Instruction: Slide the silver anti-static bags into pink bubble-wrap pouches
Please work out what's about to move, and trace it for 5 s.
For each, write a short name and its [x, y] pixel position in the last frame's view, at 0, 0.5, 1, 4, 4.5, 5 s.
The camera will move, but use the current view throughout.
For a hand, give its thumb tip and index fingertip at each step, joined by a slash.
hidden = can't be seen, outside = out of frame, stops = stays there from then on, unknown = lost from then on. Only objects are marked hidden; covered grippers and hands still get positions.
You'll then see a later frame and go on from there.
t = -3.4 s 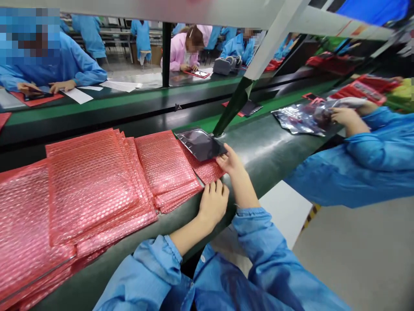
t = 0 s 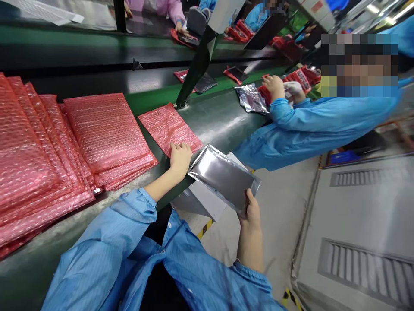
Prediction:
silver anti-static bag: [224, 177] [220, 176] [216, 175] hidden hidden hidden
pink bubble-wrap pouch: [169, 129] [169, 129] [178, 134] [139, 244] [159, 266] [195, 304]
left hand: [184, 151]/[184, 148] [184, 147]/[183, 147] [193, 155]/[193, 154] outside unknown

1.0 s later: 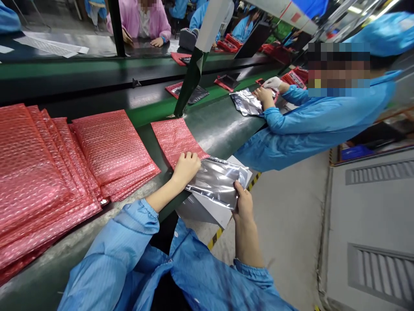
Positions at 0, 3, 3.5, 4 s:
pink bubble-wrap pouch: [178, 143] [145, 249] [164, 270] outside
left hand: [195, 162]/[194, 161] outside unknown

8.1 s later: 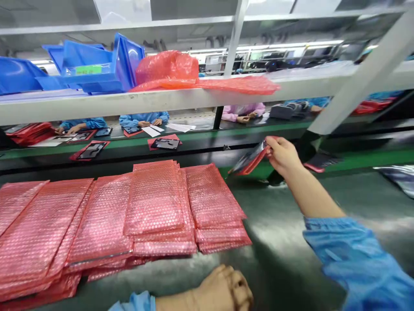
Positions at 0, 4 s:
silver anti-static bag: [247, 158] outside
pink bubble-wrap pouch: [256, 161] [275, 212]
left hand: outside [289, 243]/[289, 240]
right hand: [266, 140]/[270, 143] outside

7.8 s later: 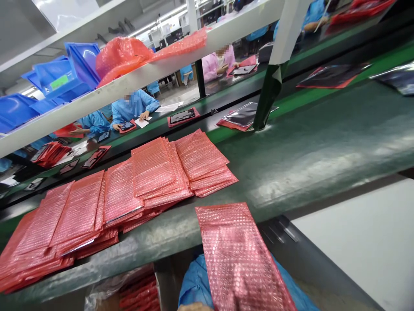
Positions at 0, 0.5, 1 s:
pink bubble-wrap pouch: hidden [256, 287] [288, 290]

